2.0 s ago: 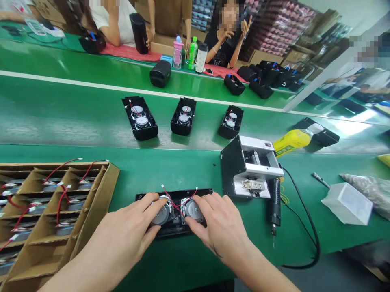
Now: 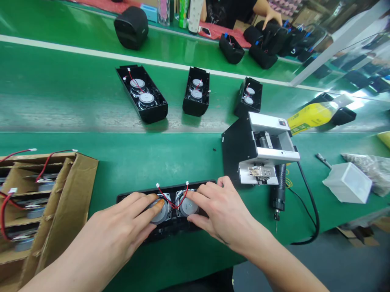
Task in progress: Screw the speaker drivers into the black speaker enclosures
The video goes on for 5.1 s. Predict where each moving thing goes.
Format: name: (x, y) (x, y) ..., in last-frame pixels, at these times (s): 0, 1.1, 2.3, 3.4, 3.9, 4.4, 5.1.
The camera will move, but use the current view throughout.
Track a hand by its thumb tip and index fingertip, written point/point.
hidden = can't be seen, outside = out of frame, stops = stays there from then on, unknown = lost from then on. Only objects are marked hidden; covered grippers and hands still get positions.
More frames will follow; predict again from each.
black speaker enclosure: (171, 210) (171, 210) (170, 210) (166, 206) hidden hidden (181, 214)
round speaker driver with red wire: (159, 209) (159, 209) hidden (177, 207) stops
round speaker driver with red wire: (188, 204) (188, 202) (196, 204) stops
left hand: (156, 218)/(163, 206) (156, 217)/(162, 205) (187, 214)/(198, 205) (189, 207)/(194, 193) unknown
right hand: (188, 216)/(187, 198) (189, 212)/(186, 197) (285, 179)/(284, 179) unknown

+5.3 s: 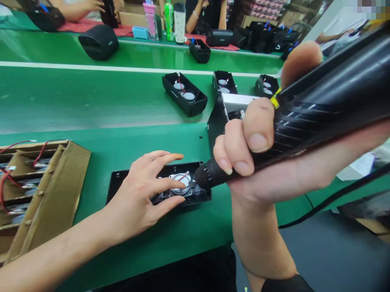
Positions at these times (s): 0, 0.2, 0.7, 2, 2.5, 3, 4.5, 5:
black electric screwdriver: (305, 118) (288, 123) (289, 120) (233, 115) (230, 109) (226, 102) outside outside
black speaker enclosure: (160, 187) (159, 188) (159, 189) (158, 189) (158, 188) (157, 188) (157, 191) (171, 192)
left hand: (179, 191)/(184, 189) (179, 191)/(181, 195) (177, 211)/(185, 184) (171, 203)/(185, 186) (171, 202)/(184, 186) (169, 202)/(183, 188) (148, 197)/(174, 190) (168, 214)/(188, 191)

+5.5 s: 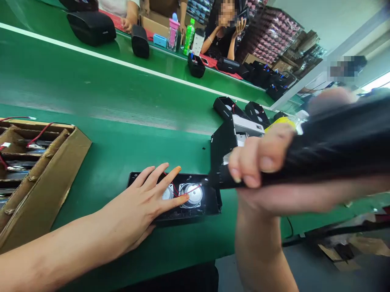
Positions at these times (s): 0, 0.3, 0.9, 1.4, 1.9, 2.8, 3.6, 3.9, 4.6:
black electric screwdriver: (317, 150) (247, 133) (240, 134) (235, 134) (226, 137) outside (386, 162) outside (235, 124)
left hand: (153, 223)/(189, 198) (155, 220)/(190, 197) (155, 222)/(191, 196) (154, 223)/(190, 196) (155, 222)/(190, 196) (154, 190)/(160, 179) (152, 199)/(163, 185) (152, 201)/(164, 186) (156, 203)/(162, 187)

